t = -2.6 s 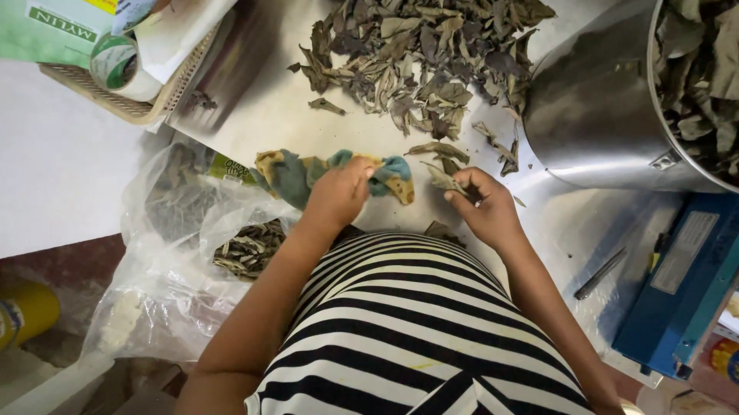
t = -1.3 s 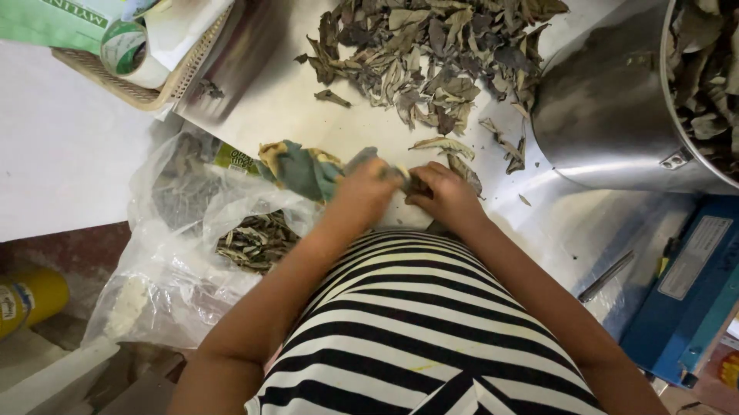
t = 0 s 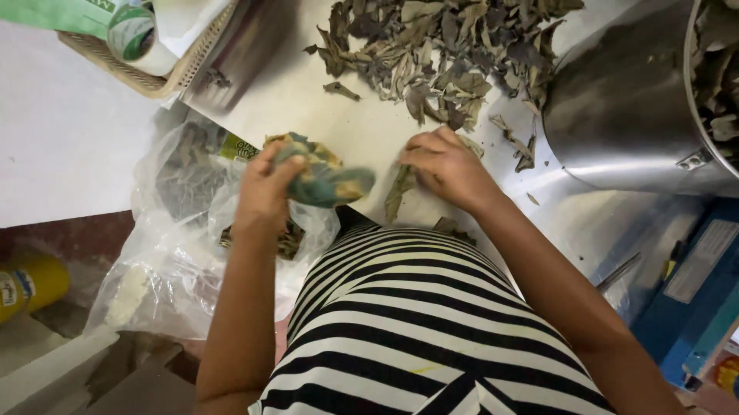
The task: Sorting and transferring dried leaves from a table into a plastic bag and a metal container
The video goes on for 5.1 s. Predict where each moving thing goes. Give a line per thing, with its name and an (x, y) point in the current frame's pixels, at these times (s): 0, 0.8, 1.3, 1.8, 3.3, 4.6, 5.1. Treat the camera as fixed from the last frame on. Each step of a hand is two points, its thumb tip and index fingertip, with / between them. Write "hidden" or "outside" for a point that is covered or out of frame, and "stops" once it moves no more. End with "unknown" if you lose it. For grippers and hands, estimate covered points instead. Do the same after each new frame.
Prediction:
blue-green and yellow cloth: (319, 175) (305, 180) (304, 180) (319, 164) (305, 165) (312, 174) (312, 168)
long olive-green dried leaf: (398, 190) (405, 181) (404, 179) (395, 156) (402, 160) (386, 120) (394, 149)
left hand: (307, 164)/(304, 151) (384, 190)/(393, 186) (390, 179)/(394, 182) (334, 156)/(330, 125) (376, 165)/(385, 154) (374, 209)/(392, 184) (363, 178)/(372, 149)
right hand: (410, 168)/(404, 162) (410, 181)/(413, 177) (411, 178)/(413, 174) (416, 170)/(423, 160) (422, 178)/(422, 168) (406, 152)/(411, 131) (409, 168)/(402, 154)

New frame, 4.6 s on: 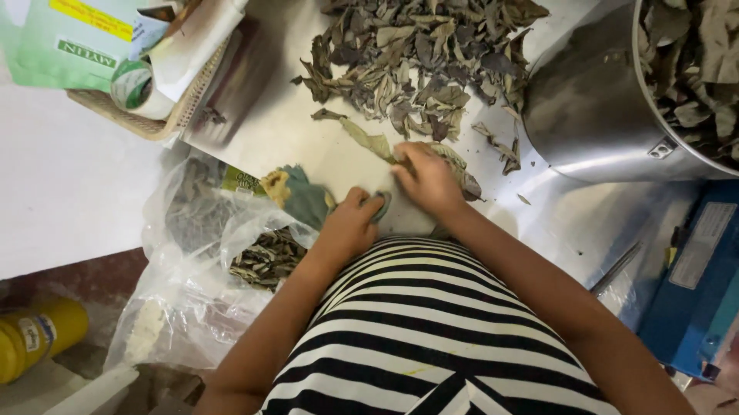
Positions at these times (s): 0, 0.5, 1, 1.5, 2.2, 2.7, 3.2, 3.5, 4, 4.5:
blue-green and yellow cloth: (307, 198) (307, 193) (305, 191) (307, 192) (319, 200) stops
long olive-green dried leaf: (372, 142) (380, 168) hidden hidden hidden hidden hidden hidden hidden hidden
broad brown dried leaf: hidden hidden (454, 240) (443, 227) (422, 195) stops
left hand: (370, 226)/(384, 200) (356, 198)/(361, 170) (350, 189)/(362, 162) (353, 189)/(364, 161) (393, 201)/(413, 183) (393, 198)/(412, 183) (399, 194)/(411, 191) (404, 201)/(416, 199) stops
right hand: (393, 169)/(396, 150) (395, 185)/(389, 172) outside (457, 227)/(456, 218) (430, 197)/(430, 192) (433, 216)/(428, 212) (436, 228)/(425, 207) (434, 228)/(426, 207) (438, 223)/(426, 210) (439, 222)/(431, 213)

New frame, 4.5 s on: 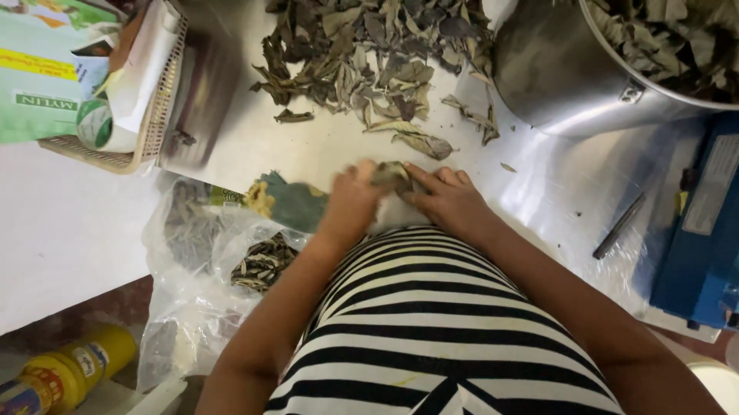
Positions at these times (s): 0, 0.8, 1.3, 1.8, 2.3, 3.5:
blue-green and yellow cloth: (297, 202) (293, 204) (276, 188) (287, 195) (312, 200) (293, 193)
broad brown dried leaf: (398, 176) (254, 147) (233, 147) (290, 155) (355, 172) (390, 137)
left hand: (382, 187)/(394, 186) (330, 205)/(334, 178) (274, 167)/(248, 140) (299, 163)/(295, 155) (323, 174)/(321, 160) (362, 183)/(352, 172)
right hand: (417, 205)/(407, 197) (383, 194)/(383, 181) (356, 192)/(352, 182) (348, 182)/(341, 162) (347, 171)/(350, 169) (404, 136)/(410, 146)

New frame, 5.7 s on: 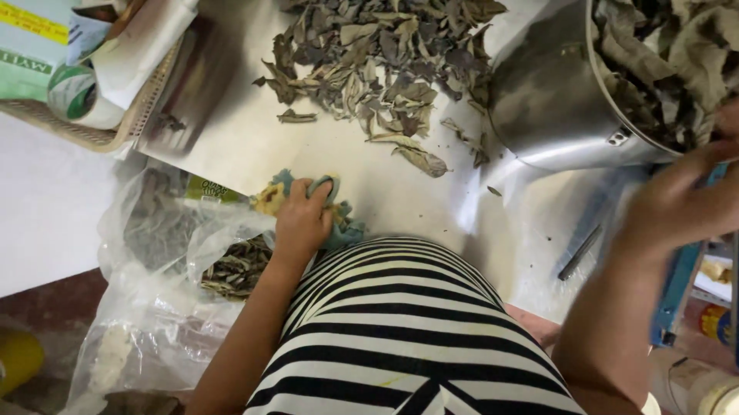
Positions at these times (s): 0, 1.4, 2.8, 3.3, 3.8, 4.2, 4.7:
pale curled dried leaf: (393, 141) (379, 190) (384, 201) (372, 204) (374, 206) stops
left hand: (322, 208)/(327, 187) (390, 209)/(375, 192) (372, 192)/(362, 193) (368, 198)/(356, 197) (367, 200)/(354, 193) stops
right hand: (690, 157)/(669, 132) (382, 185)/(386, 173) (375, 197)/(380, 181) (372, 209)/(365, 192) (375, 194)/(369, 189) (375, 209)/(374, 188) (376, 198)/(376, 193)

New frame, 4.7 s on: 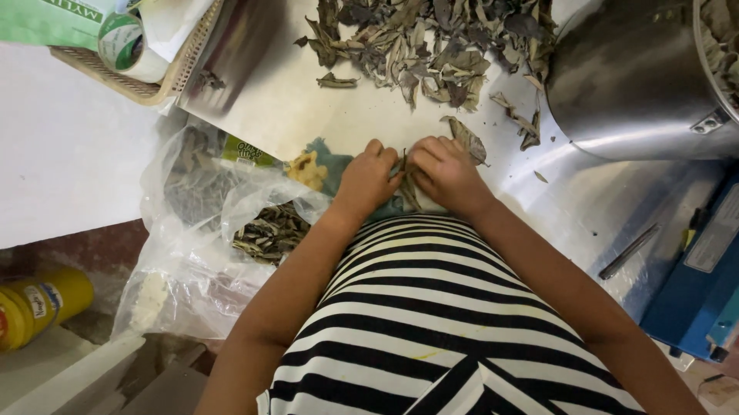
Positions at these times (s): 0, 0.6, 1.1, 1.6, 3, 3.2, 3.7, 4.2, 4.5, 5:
blue-green and yellow cloth: (330, 173) (331, 173) (330, 171) (334, 172) (323, 167) (325, 167) (323, 165) (325, 166) (326, 165) (349, 173)
pale curled dried leaf: (408, 184) (404, 189) (404, 175) (385, 167) (388, 155) (391, 155) (399, 159) (391, 152) (394, 152) (398, 143)
left hand: (401, 178)/(391, 167) (404, 168)/(394, 158) (394, 199)/(397, 195) (371, 197)/(378, 191) (370, 172)/(372, 157) (361, 157)/(364, 147) (388, 170)/(397, 164) (396, 184)/(405, 177) (398, 179)/(407, 168) (355, 164)/(361, 147)
right hand: (413, 172)/(414, 166) (406, 182)/(413, 182) (401, 174)/(416, 176) (406, 175)/(399, 168) (401, 177)/(393, 149) (403, 179)/(394, 148) (412, 177)/(400, 148) (414, 179)/(402, 150) (414, 177)/(406, 147) (409, 184)/(408, 144)

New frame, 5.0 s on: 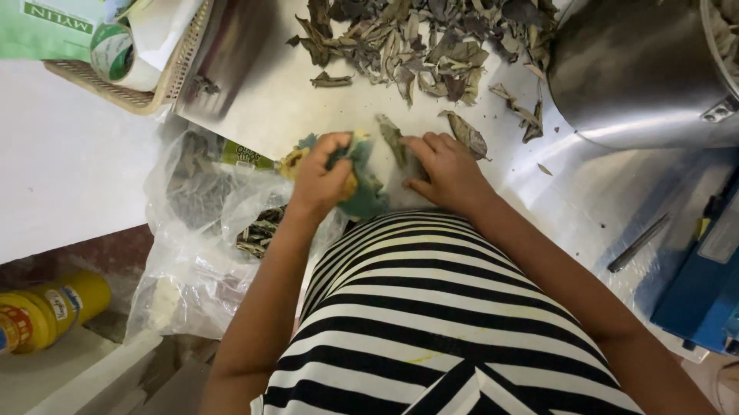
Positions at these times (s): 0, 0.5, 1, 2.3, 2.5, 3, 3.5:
blue-green and yellow cloth: (346, 175) (325, 169) (328, 163) (332, 163) (337, 163) (338, 171) (341, 176)
pale curled dried leaf: (395, 143) (398, 130) (430, 143) (450, 147) (451, 148) hidden hidden
left hand: (352, 167)/(358, 149) (371, 182)/(369, 151) (406, 162)/(420, 137) (405, 134)/(414, 108) (443, 134)/(432, 115) (368, 192)/(385, 165) (382, 212)/(397, 187)
right hand: (408, 184)/(405, 144) (397, 151)/(402, 136) (446, 142)/(423, 141) (486, 142)/(431, 137) (479, 141)/(426, 137) outside (612, 113)/(605, 92)

